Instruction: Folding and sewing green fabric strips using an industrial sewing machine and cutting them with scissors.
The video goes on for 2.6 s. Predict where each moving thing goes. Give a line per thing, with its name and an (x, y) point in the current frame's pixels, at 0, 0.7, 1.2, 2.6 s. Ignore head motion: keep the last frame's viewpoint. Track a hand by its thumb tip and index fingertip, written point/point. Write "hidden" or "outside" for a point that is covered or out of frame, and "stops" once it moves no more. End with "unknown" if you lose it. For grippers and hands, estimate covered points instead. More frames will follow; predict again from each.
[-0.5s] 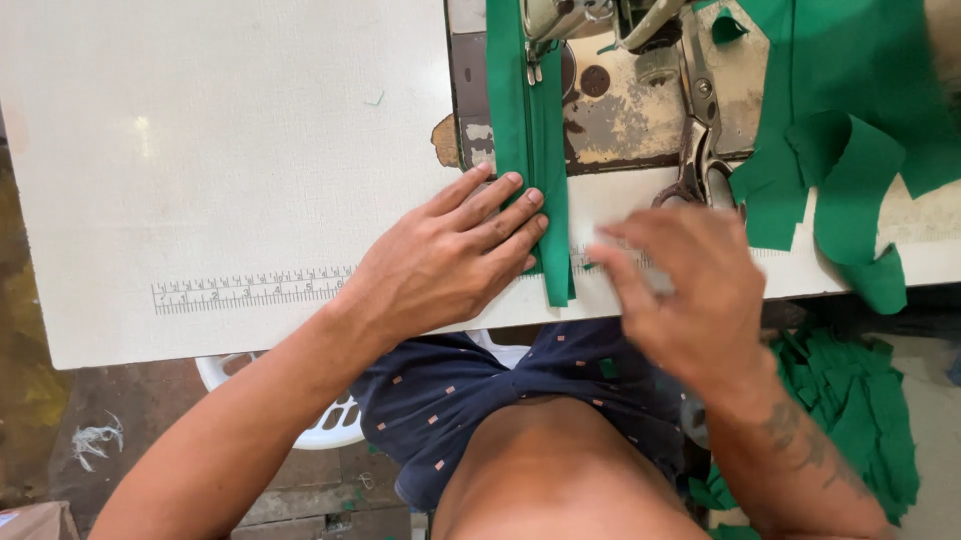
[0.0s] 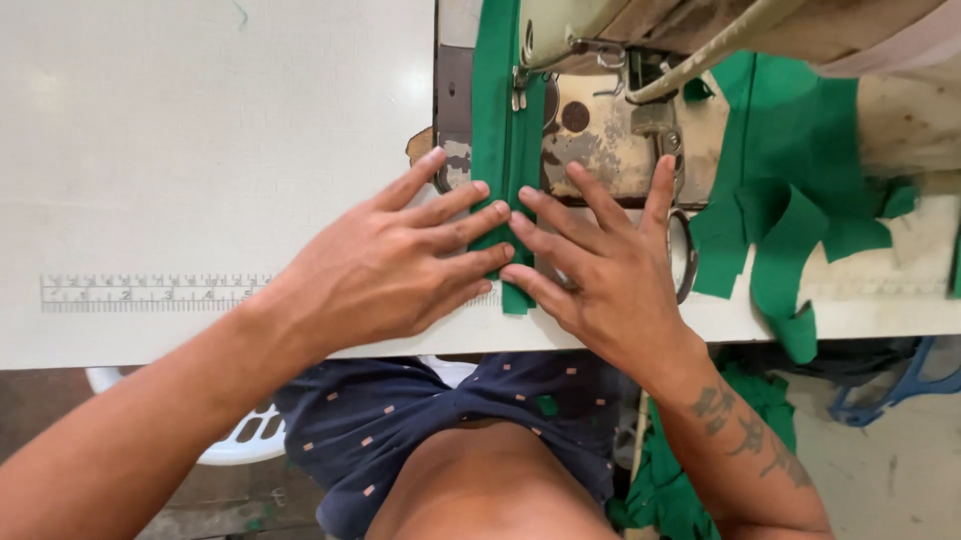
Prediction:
long folded green fabric strip: (506, 153) (506, 104) (511, 81) (501, 89)
left hand: (490, 300)/(513, 254) (498, 246)/(519, 193) (525, 209)/(529, 180) (488, 212)/(503, 185)
right hand: (507, 271)/(503, 215) (504, 262)/(516, 227) (533, 216)/(551, 219) (512, 243)/(510, 217)

